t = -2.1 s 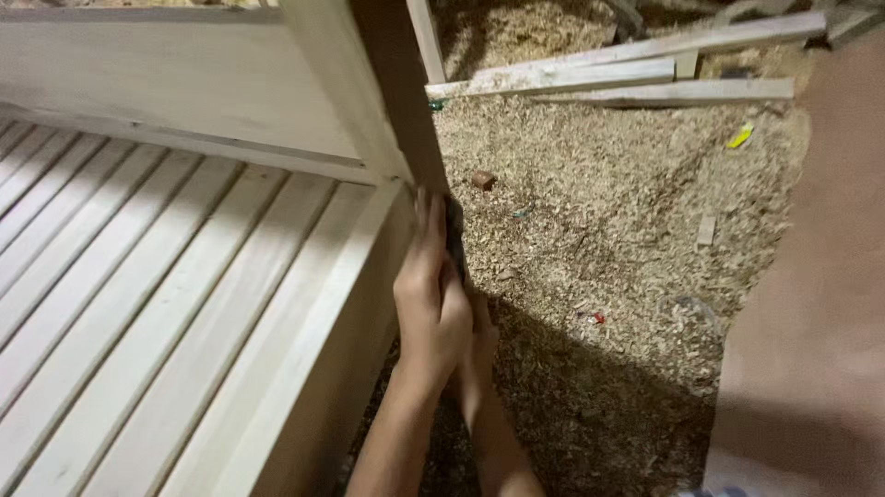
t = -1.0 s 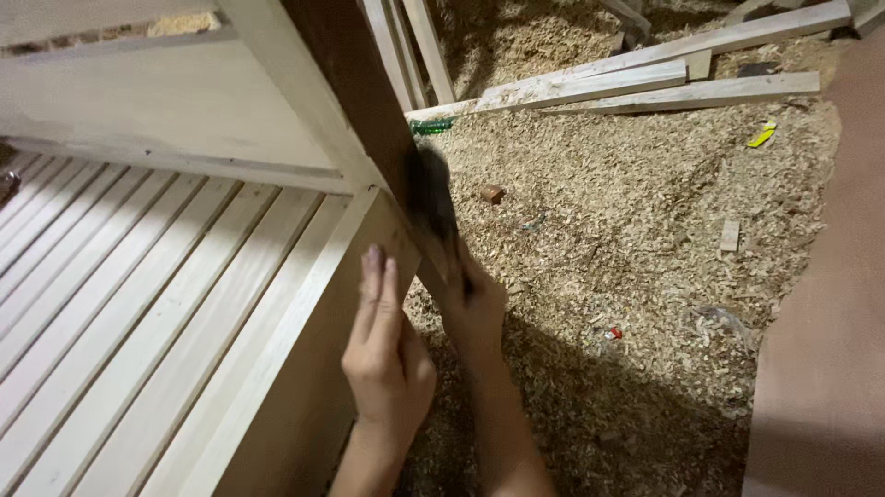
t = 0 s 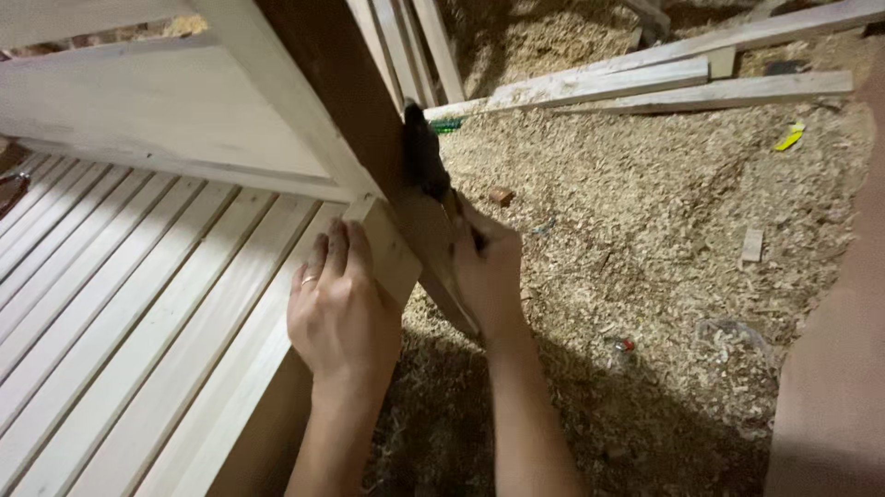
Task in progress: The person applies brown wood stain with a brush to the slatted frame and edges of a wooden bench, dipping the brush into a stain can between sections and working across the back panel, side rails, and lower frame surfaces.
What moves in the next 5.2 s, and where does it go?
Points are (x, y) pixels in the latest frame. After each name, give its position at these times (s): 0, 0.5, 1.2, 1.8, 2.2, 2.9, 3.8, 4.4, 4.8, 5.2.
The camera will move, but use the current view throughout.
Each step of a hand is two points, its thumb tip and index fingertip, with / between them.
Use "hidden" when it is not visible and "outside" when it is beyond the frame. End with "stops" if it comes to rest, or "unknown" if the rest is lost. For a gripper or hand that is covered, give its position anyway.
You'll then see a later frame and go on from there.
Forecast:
yellow-handled stain brush: (438, 182) (457, 284) (456, 101) outside outside (477, 308) (457, 320) (488, 327) (499, 302) (503, 306)
left hand: (364, 272)/(346, 224) (365, 265)/(355, 218) (426, 234)/(432, 221) (478, 185)/(468, 194) (461, 172)/(450, 193) (444, 298)/(450, 271) (420, 352)/(414, 325) (435, 354)/(431, 317) (468, 347)/(466, 307) (471, 358)/(464, 314)
right hand: (454, 222)/(452, 207) (456, 322)/(464, 295) (485, 171)/(476, 143) outside outside (481, 350)/(484, 330) (459, 371)/(471, 340) (489, 350)/(483, 350) (507, 323)/(505, 311) (511, 319)/(518, 324)

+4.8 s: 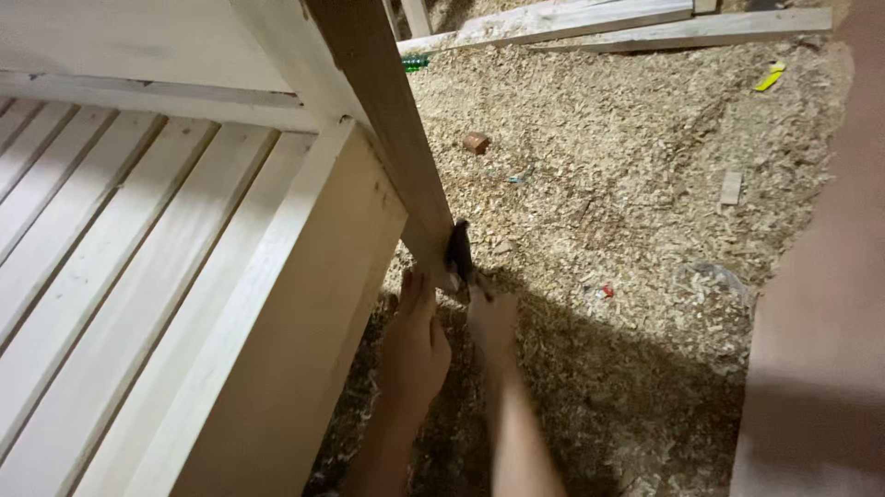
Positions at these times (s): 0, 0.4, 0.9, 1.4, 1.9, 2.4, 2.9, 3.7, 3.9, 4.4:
yellow-handled stain brush: (463, 261) (467, 266) (511, 253) (486, 276) (486, 280) (484, 281) (468, 302) (486, 279) (478, 290) (474, 290)
left hand: (433, 311)/(429, 268) (436, 322)/(428, 276) (432, 321)/(429, 278) (423, 331)/(417, 296) (440, 333)/(430, 293) (431, 334)/(423, 294) (434, 325)/(426, 283) (416, 319)/(405, 283) (419, 317)/(410, 279) (417, 322)/(409, 287)
right hand: (473, 283)/(469, 271) (476, 278)/(482, 283) (515, 292)/(512, 289) (488, 314)/(499, 295) (492, 309)/(494, 294) (487, 306)/(486, 294) (476, 334)/(478, 319) (487, 318)/(491, 311) (479, 316)/(491, 297) (476, 329)/(477, 312)

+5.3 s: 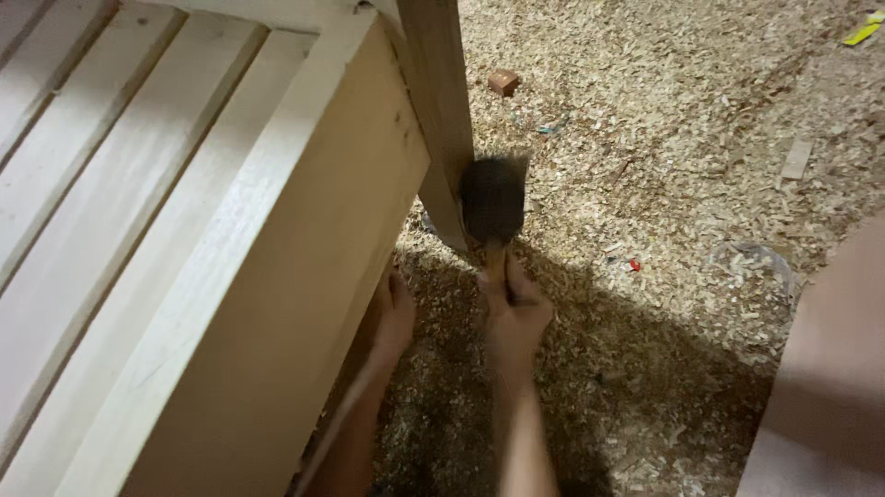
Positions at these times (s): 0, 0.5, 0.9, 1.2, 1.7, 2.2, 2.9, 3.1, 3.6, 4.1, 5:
yellow-handled stain brush: (494, 228) (487, 243) (479, 263) (475, 258) (480, 175) (481, 197) (479, 230) (471, 213) (471, 217) (471, 237) (490, 235)
left hand: (403, 276)/(391, 259) (406, 284)/(392, 252) (406, 272)/(392, 236) (402, 279)/(388, 239) (400, 269)/(385, 230) (414, 267)/(401, 229) (421, 273)/(409, 234) (416, 278)/(406, 243) (418, 275)/(407, 237) (413, 271)/(400, 232) (412, 269)/(398, 235)
right hand: (488, 271)/(491, 257) (477, 297)/(479, 282) (467, 303)/(464, 308) (456, 294)/(457, 280) (475, 235)/(482, 212) (473, 259)/(476, 234) (479, 281)/(485, 242) (472, 278)/(481, 238) (466, 277)/(468, 259) (466, 284)/(469, 267) (489, 262)/(498, 254)

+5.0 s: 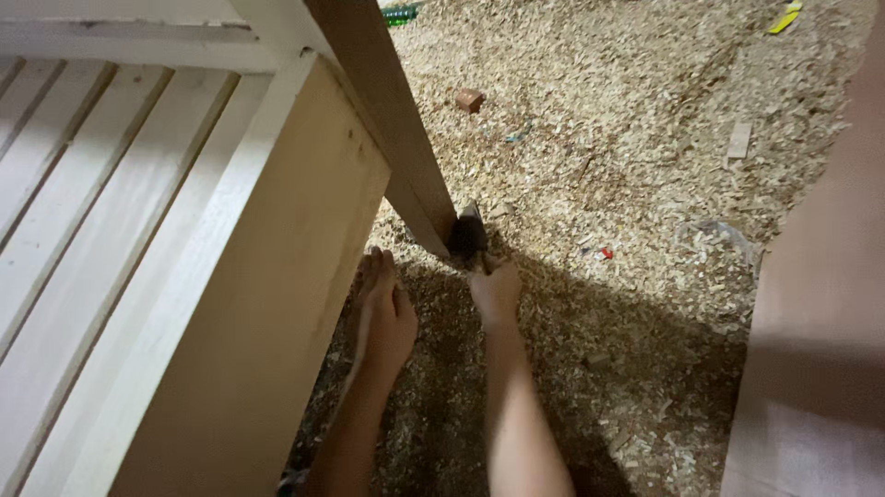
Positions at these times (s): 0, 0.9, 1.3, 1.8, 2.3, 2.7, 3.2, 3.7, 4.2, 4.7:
yellow-handled stain brush: (473, 243) (451, 178) (441, 38) outside hidden hidden outside outside outside outside
left hand: (397, 281)/(381, 251) (510, 306)/(493, 265) (441, 307)/(436, 203) (409, 215)/(338, 29) outside outside outside outside outside outside
right hand: (474, 269)/(483, 261) (470, 237)/(471, 199) (455, 111)/(462, 70) unknown

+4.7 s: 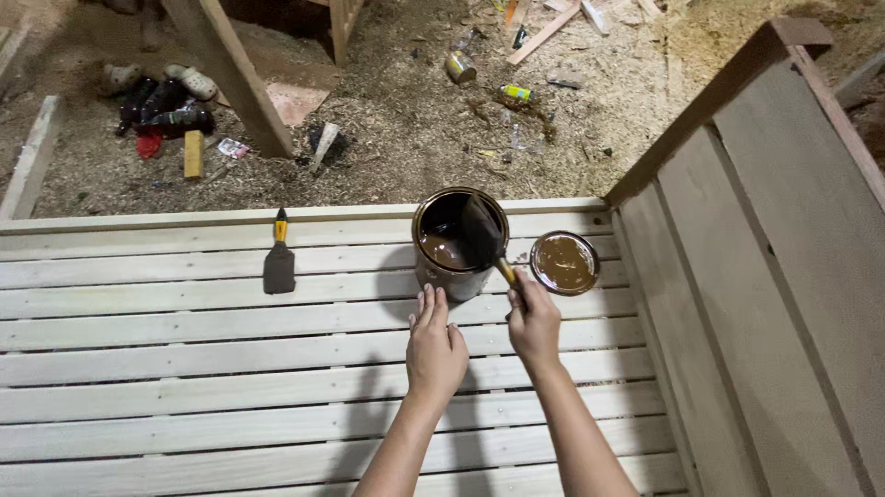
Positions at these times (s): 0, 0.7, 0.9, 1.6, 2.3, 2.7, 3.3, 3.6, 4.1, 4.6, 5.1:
yellow-handled stain brush: (495, 253) (570, 259) (582, 276) (511, 362) (497, 354) (484, 368) (511, 367) (594, 452) outside outside outside
round stain can lid: (564, 262) (564, 262) (564, 262) (499, 330) (466, 347) (474, 349) stops
left hand: (449, 326)/(438, 290) (468, 330)/(458, 294) (478, 346)/(469, 310) (458, 369)/(449, 334) (422, 401)/(410, 365) (429, 408)/(417, 370) (450, 447)/(438, 401) outside/(524, 447) outside outside outside
right hand: (510, 291)/(514, 271) (581, 291)/(571, 288) (593, 293)/(587, 286) (522, 385)/(523, 379) (517, 380)/(520, 363) (503, 398)/(489, 373) (525, 395)/(523, 379) outside/(603, 487) outside outside outside

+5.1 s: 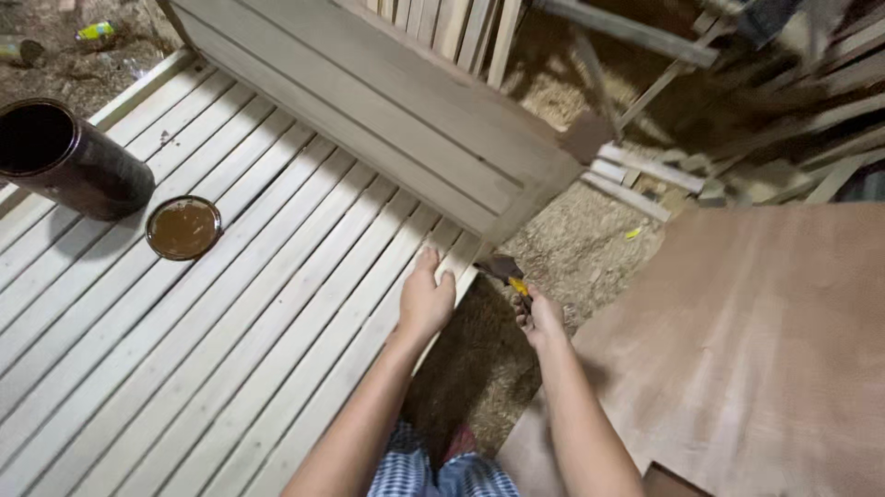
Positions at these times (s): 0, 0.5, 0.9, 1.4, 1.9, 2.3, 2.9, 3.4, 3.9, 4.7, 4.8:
yellow-handled stain brush: (510, 277) (499, 278) (495, 265) (543, 225) (619, 195) (598, 188) (564, 157) (541, 148) (528, 188) (551, 171) (556, 173)
left hand: (448, 272)/(434, 248) (437, 305)/(427, 279) (437, 310)/(425, 286) (464, 255)/(452, 227) (497, 222)/(482, 185) (481, 238)/(466, 203) (492, 221)/(467, 190) (488, 216)/(460, 183) (499, 220)/(472, 191) (490, 229)/(462, 200) (491, 227)/(465, 196)
right hand: (528, 281)/(519, 286) (509, 281)/(499, 281) (506, 265)/(497, 265) (563, 238)/(557, 238) (646, 241)/(634, 223) (639, 229)/(625, 202) (603, 182)/(582, 164) (578, 183)/(567, 163) (563, 216)/(546, 198) (581, 203)/(565, 189) (592, 208)/(576, 190)

